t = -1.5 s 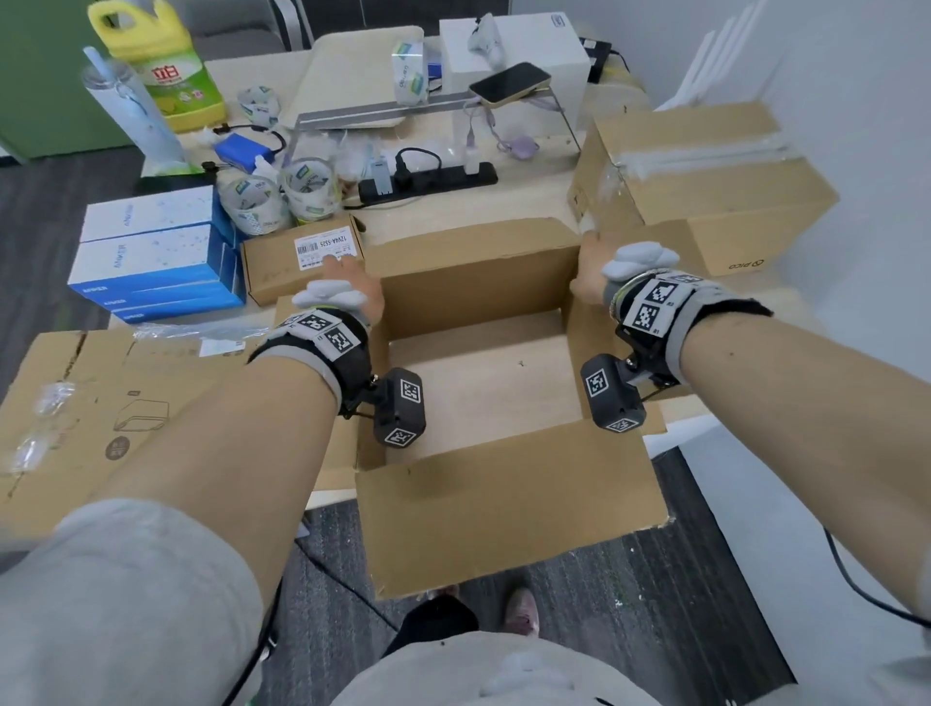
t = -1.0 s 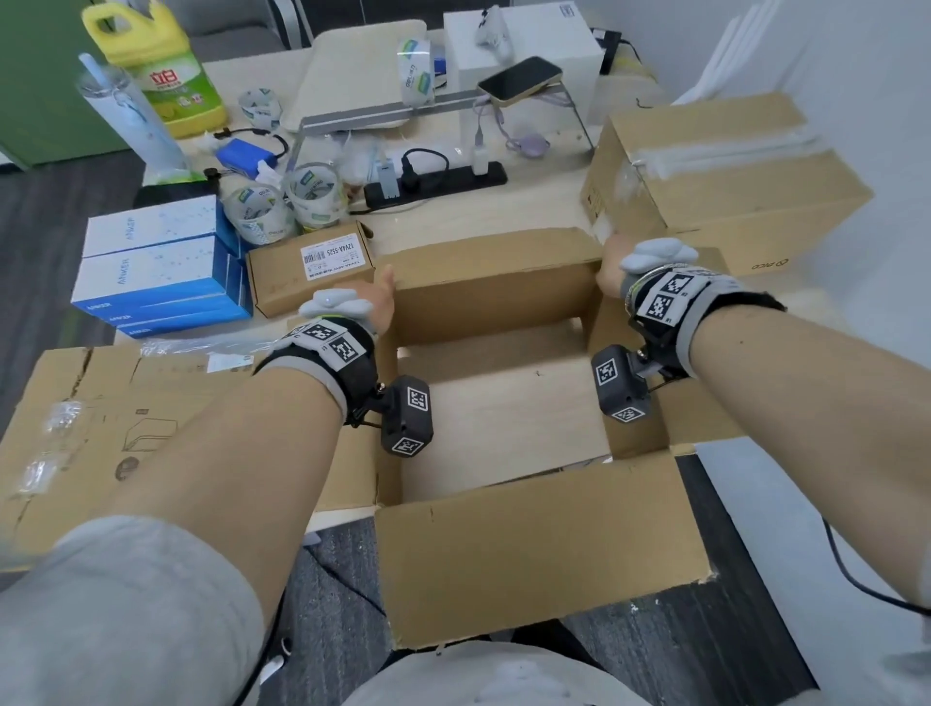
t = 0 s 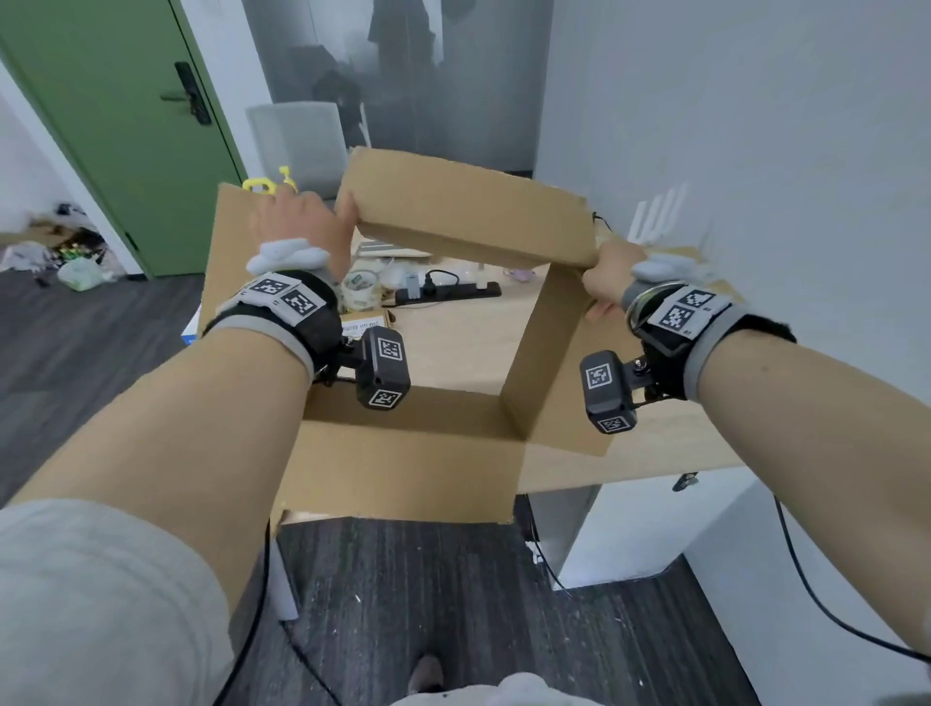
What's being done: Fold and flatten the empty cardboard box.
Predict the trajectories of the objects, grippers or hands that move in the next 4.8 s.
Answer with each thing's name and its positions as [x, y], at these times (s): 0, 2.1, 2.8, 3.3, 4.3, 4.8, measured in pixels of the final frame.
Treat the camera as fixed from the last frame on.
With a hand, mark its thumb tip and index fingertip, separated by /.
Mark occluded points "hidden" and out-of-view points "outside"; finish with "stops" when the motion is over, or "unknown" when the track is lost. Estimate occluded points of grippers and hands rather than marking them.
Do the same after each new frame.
empty brown cardboard box: [429, 342] [471, 439] [455, 442] [432, 437] [386, 410] [386, 410]
small pink box cutter: hidden [295, 413] [295, 413] [295, 413] [301, 387] [323, 370]
left hand: [346, 188]/[308, 226] [406, 524]/[399, 482] [359, 475]/[367, 453] [276, 457]/[275, 435] [251, 444]/[241, 412] [264, 453]/[248, 422]
right hand: [597, 270]/[591, 286] [526, 478]/[501, 457] [470, 473]/[471, 457] [370, 430]/[371, 415] [291, 390]/[297, 384] [320, 364]/[329, 355]

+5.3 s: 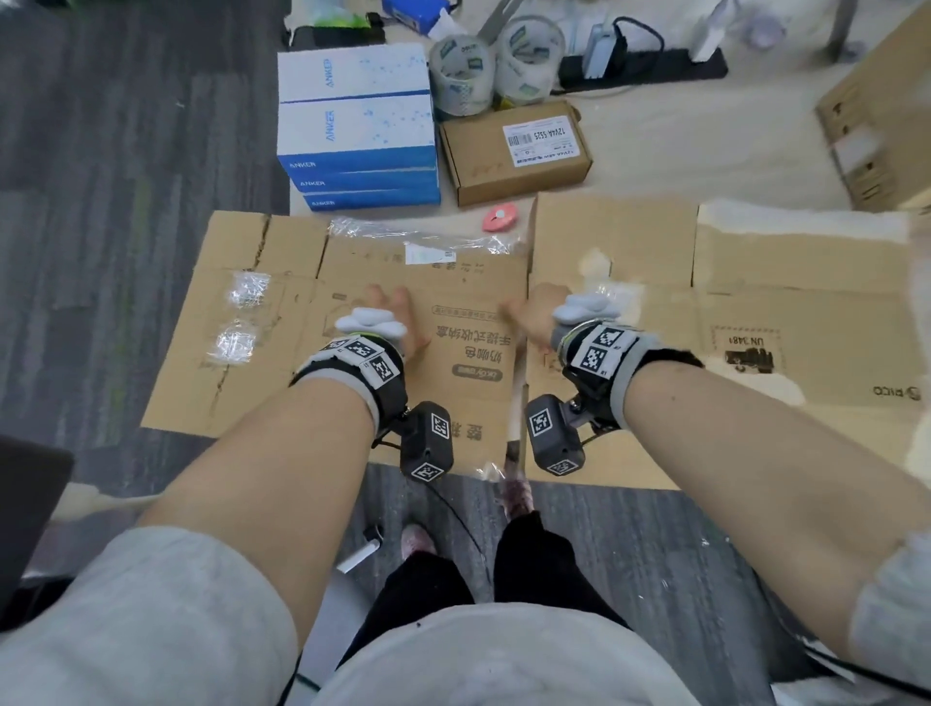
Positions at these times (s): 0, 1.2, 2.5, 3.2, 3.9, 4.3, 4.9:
flattened carton with Chinese print: [342, 328] [473, 296] [764, 359] [748, 349] [738, 342] [733, 347] [742, 355]
small pink box cutter: [499, 218] [499, 218] [499, 218] [499, 218] [499, 218] [551, 223] [642, 231]
left hand: [420, 337]/[393, 302] [475, 260]/[436, 210] [714, 368]/[693, 330] [652, 361]/[639, 318] unknown
right hand: [507, 301]/[527, 319] [666, 232]/[680, 208] [858, 362]/[881, 330] [795, 353]/[833, 325] [624, 352]/[673, 303] [629, 355]/[678, 304] [752, 330]/[790, 309]

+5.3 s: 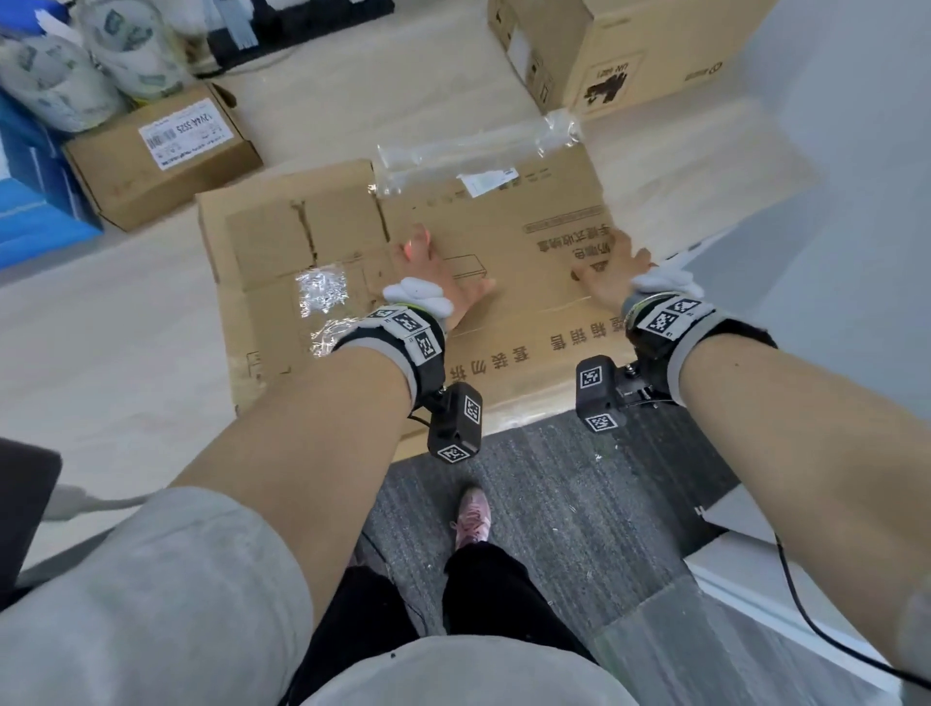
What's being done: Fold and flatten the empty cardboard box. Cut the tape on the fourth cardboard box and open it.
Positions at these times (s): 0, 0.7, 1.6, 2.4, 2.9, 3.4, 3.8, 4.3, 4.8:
empty brown cardboard box: [240, 306] [238, 324] [34, 479] outside outside hidden hidden hidden hidden
flattened carton with Chinese print: [429, 291] [418, 296] [297, 358] [197, 362] [193, 293] stops
small pink box cutter: [415, 245] [393, 263] [275, 320] [163, 336] [353, 245] [586, 135] outside outside outside
taped brown Pico cardboard box: [618, 51] [618, 51] [618, 51] [618, 51] [618, 51] [618, 51] [618, 51] outside outside
left hand: [491, 283]/[422, 243] [464, 327]/[394, 261] [353, 363]/[268, 311] [247, 378]/[158, 320] [346, 279]/[357, 255] [580, 122]/[565, 120] [599, 16]/outside outside outside
right hand: [575, 263]/[616, 238] [542, 282]/[606, 252] [412, 311]/[440, 272] [309, 323]/[355, 270] [421, 241]/[427, 206] [586, 122]/[576, 142] outside/[677, 10] outside outside

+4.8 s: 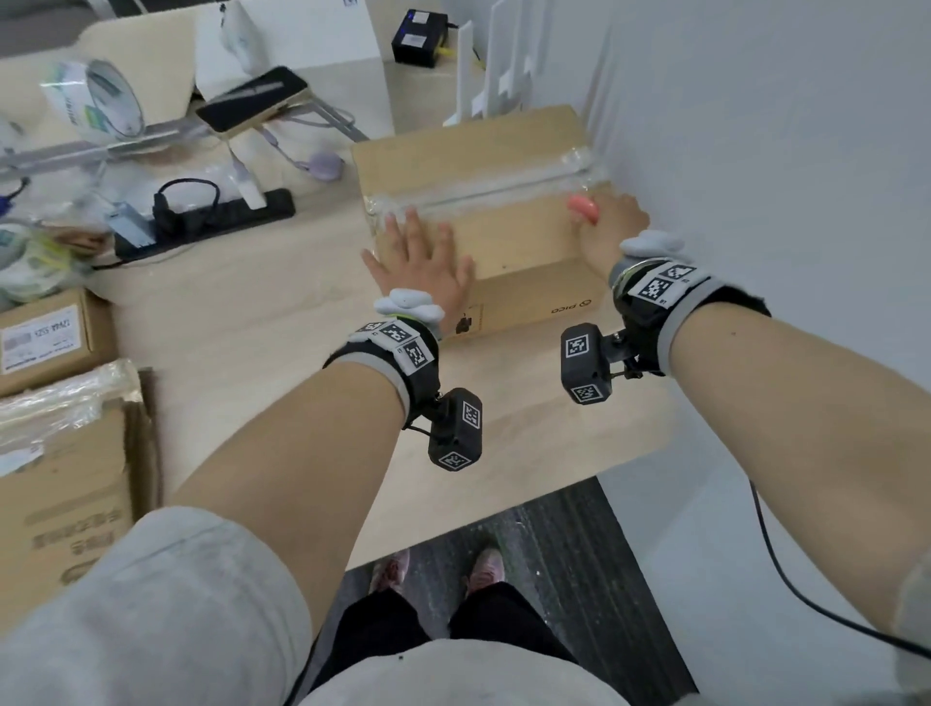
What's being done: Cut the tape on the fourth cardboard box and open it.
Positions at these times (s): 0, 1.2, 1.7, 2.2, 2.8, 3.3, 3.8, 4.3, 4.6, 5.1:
small pink box cutter: [582, 207] [408, 383] [381, 340] [376, 320] [389, 334] [351, 354] [326, 269] [281, 221] [276, 226] [272, 227]
taped brown Pico cardboard box: [487, 211] [316, 338] [316, 334] [329, 344] [323, 350] [325, 345] [328, 342] stops
left hand: [465, 254]/[441, 222] [324, 355]/[299, 303] [342, 368]/[320, 308] [308, 400]/[318, 333] [322, 393]/[282, 336] [299, 371]/[282, 305] [311, 330]/[305, 279] [274, 288]/[247, 241] [273, 288]/[255, 244] [278, 288]/[257, 243]
right hand: [580, 209]/[581, 208] [410, 388]/[409, 409] [380, 338]/[388, 362] [367, 334]/[375, 322] [381, 344]/[388, 319] [354, 370]/[363, 390] [309, 263]/[323, 270] [277, 219]/[276, 226] [265, 226]/[273, 234] [256, 227]/[276, 221]

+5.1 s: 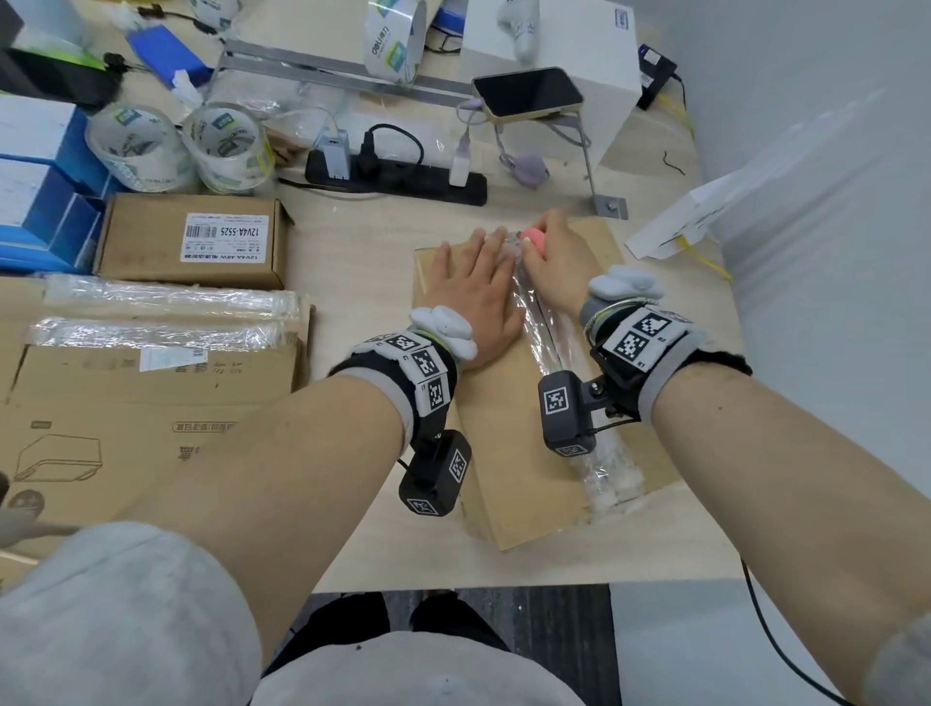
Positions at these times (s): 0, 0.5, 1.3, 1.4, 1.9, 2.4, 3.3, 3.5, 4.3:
small pink box cutter: [534, 239] [523, 234] [526, 252] [525, 249] [527, 257] [527, 261] [536, 283] [556, 279] [521, 239]
right hand: [524, 235]/[535, 232] [519, 242]/[528, 235] [518, 247]/[534, 243] [516, 249]/[532, 245] [520, 259]/[535, 249] [521, 262]/[536, 251] [536, 283]/[546, 273] [547, 273]/[558, 276] [517, 241]/[529, 236]

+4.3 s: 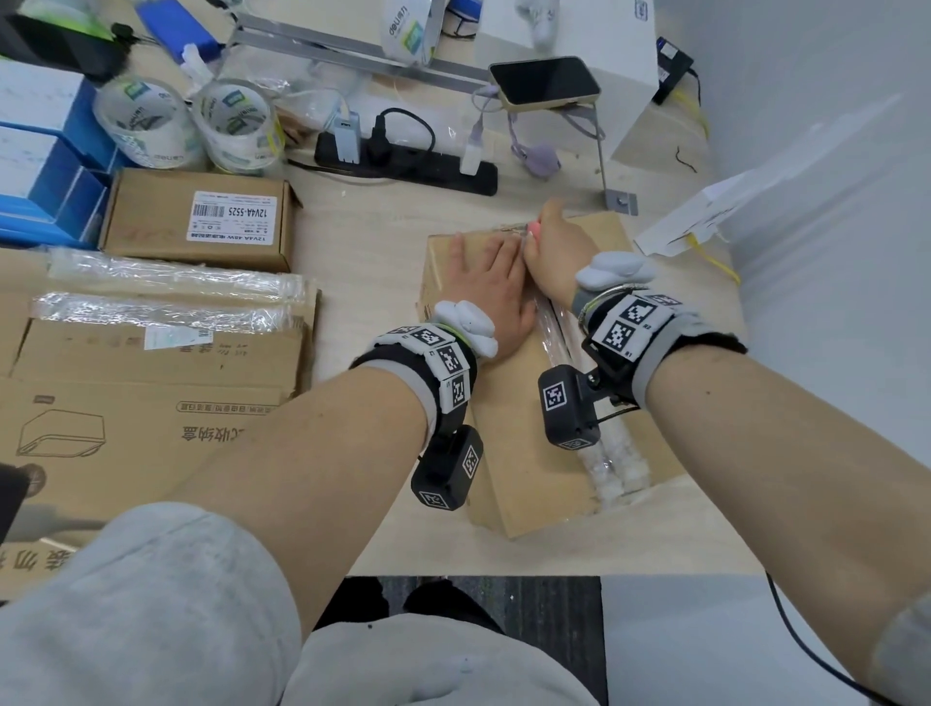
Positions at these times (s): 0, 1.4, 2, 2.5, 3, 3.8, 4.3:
small pink box cutter: [534, 230] [563, 243] [535, 225] [535, 232] [539, 247] [542, 255] [563, 270]
right hand: [530, 232]/[542, 227] [552, 238]/[561, 236] [532, 227]/[542, 224] [531, 238]/[544, 232] [538, 242]/[552, 248] [538, 257]/[555, 250] [553, 266]/[567, 268]

